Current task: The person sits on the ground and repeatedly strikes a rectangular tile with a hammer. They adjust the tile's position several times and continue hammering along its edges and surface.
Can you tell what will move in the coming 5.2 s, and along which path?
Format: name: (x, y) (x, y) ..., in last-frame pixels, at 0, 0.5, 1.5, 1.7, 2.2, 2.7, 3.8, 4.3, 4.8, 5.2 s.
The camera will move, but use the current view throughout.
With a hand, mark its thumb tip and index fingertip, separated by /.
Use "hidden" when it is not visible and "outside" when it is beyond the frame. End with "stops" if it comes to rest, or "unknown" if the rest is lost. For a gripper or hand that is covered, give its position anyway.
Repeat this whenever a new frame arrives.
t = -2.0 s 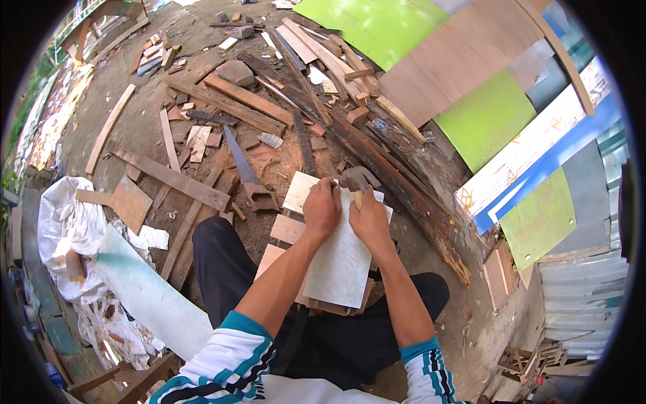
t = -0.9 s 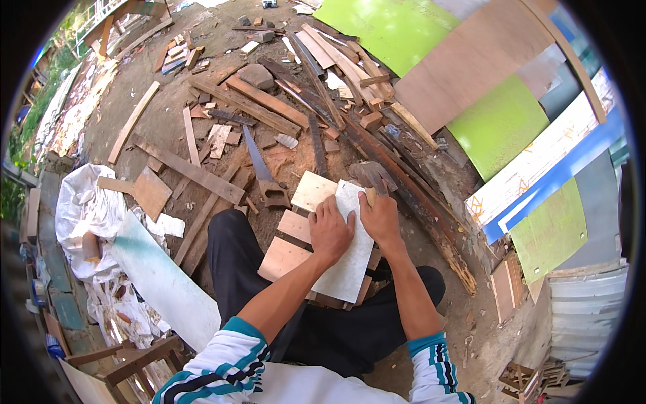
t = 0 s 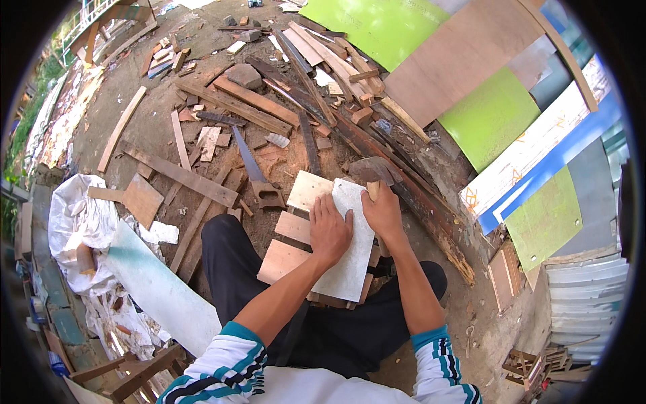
claw hammer with wooden handle: (374, 189) (361, 210) (371, 211) (381, 208) (367, 213) (368, 199) (380, 190) (373, 187) (378, 208) (360, 210)
left hand: (350, 213)/(327, 195) (339, 209)/(329, 196) (340, 213)/(329, 199) (340, 210)/(329, 196) (358, 243)/(324, 213) (360, 243)/(325, 214) (333, 225)/(323, 215) (330, 228)/(319, 217) (334, 226)/(321, 212) (336, 227)/(324, 209)
right hand: (363, 195)/(372, 185) (348, 206)/(353, 208) (357, 207)/(363, 202) (367, 201)/(375, 193) (364, 217)/(366, 208) (366, 204)/(368, 196) (365, 187)/(373, 186) (357, 182)/(364, 180) (368, 196)/(368, 204) (355, 194)/(352, 203)

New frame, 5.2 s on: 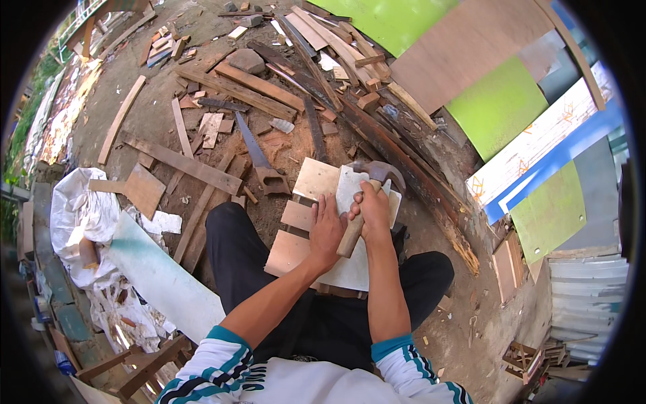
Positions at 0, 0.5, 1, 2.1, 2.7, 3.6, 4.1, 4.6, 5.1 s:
claw hammer with wooden handle: (368, 195) (360, 190) (386, 197) (393, 234) (395, 255) (389, 198) (403, 195) (389, 201) (392, 194)
left hand: (344, 212)/(331, 193) (346, 219)/(337, 196) (340, 210)/(324, 191) (313, 279)/(316, 229) (320, 241)/(316, 205) (342, 202)/(338, 193) stops
right hand: (364, 179)/(361, 188) (353, 175)/(354, 183) (378, 183)/(375, 193) (377, 229)/(386, 220) (388, 240)/(390, 245) (381, 195)/(389, 187) (393, 199)/(401, 193) (381, 201)/(388, 193) (377, 191)/(385, 197)

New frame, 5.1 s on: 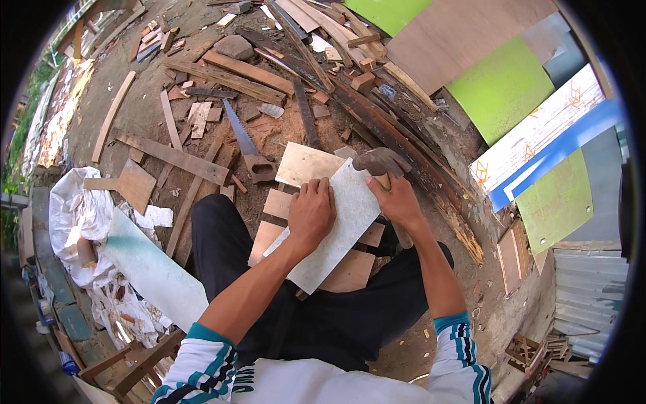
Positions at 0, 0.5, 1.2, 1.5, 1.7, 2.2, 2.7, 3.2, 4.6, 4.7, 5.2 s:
white rectangular tile: (336, 225) (336, 226) (333, 224) (339, 226) (340, 225) (337, 225) (334, 222) (333, 220) (329, 213) (330, 212) (321, 221)
claw hammer with wooden handle: (385, 182) (376, 171) (370, 170) (387, 173) (392, 155) (382, 164) (370, 152) (407, 174) (395, 203) stops
left hand: (331, 191)/(326, 181) (331, 193)/(326, 186) (330, 193)/(327, 185) (332, 191)/(328, 184) (331, 193)/(327, 182) (329, 188)/(326, 185) (325, 185)/(322, 185) (328, 180)/(325, 168) (321, 267)/(301, 215) (322, 267)/(300, 215) (281, 259)/(269, 221)
right hand: (367, 179)/(377, 185) (367, 179)/(373, 174) (368, 174)/(371, 166) (372, 177)/(373, 169) (375, 162)/(381, 149) (368, 171)/(372, 162) (371, 166)/(376, 162) (396, 172)/(401, 182) (383, 188)/(381, 189) stops

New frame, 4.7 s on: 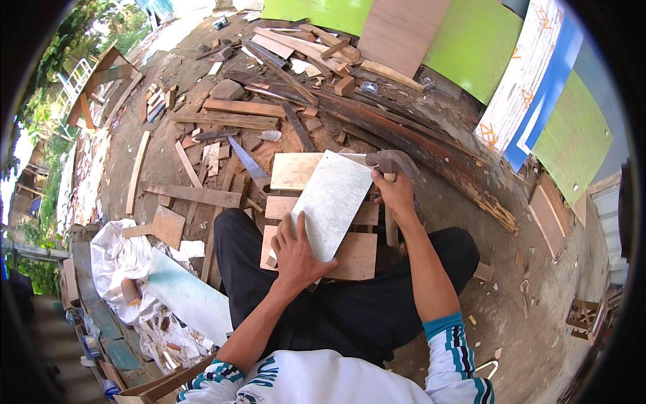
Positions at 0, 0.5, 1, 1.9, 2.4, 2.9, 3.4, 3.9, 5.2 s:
white rectangular tile: (327, 206) (321, 216) (327, 216) (327, 177) stops
claw hammer with wooden handle: (390, 183) (388, 184) (396, 185) (407, 177) (408, 179) (407, 179) (407, 178) (406, 178) (422, 238)
left hand: (331, 261)/(299, 213) (289, 257)/(274, 225) (281, 264)/(278, 236) (266, 194)/(267, 171) (295, 225)/(286, 227) (295, 225)/(289, 232) (293, 225)/(286, 221) (301, 234)/(292, 218) (300, 236)/(293, 220)
right hand: (373, 171)/(376, 176) (370, 173)/(376, 178) (379, 172)/(383, 176) (391, 162)/(393, 161) (392, 164)/(393, 163) (391, 164)/(393, 162) (391, 163)/(392, 163) (390, 163)/(392, 163) (426, 248)/(430, 247)

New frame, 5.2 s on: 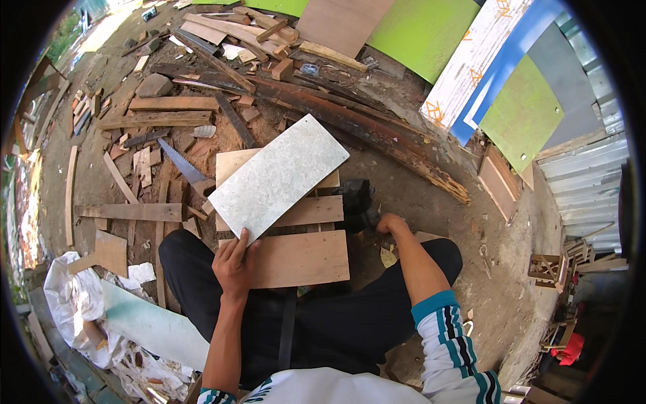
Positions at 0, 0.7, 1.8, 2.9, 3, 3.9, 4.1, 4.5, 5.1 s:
black plastic bag: (355, 202) (355, 199) (362, 183) (368, 192) (369, 192) (366, 189) stops
right hand: (382, 229)/(384, 227) (341, 197)/(334, 203) (356, 189)/(355, 186) (357, 187)/(358, 181) (357, 186)/(358, 180) (362, 182)/(364, 177) (361, 183)/(361, 179) (284, 217)/(283, 211) (257, 232)/(251, 225)

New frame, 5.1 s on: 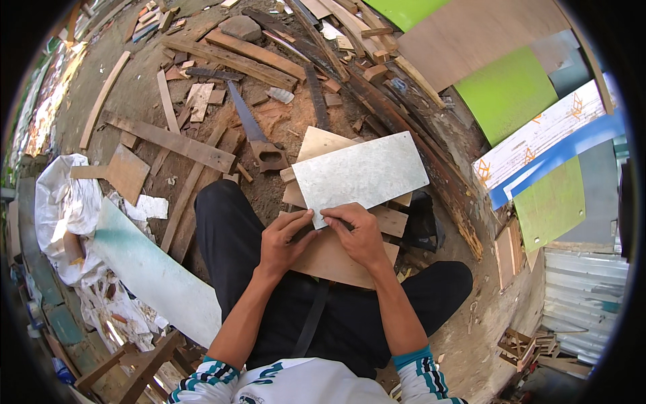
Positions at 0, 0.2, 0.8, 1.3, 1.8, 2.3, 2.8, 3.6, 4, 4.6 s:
left hand: (315, 233)/(312, 212) (315, 234)/(312, 213) (315, 230)/(312, 213) (314, 216)/(305, 206) (312, 217)/(307, 214) (314, 215)/(305, 212) (312, 216)/(303, 214) (314, 217)/(306, 217) (314, 225)/(312, 214) (315, 227)/(316, 223)
right hand: (329, 220)/(325, 211) (327, 222)/(321, 213) (326, 225)/(320, 217) (328, 224)/(327, 216) (328, 224)/(328, 220) (327, 224)/(328, 221) (327, 224)/(328, 221) (323, 230)/(319, 224) (330, 228)/(322, 221) (398, 214)/(394, 212)

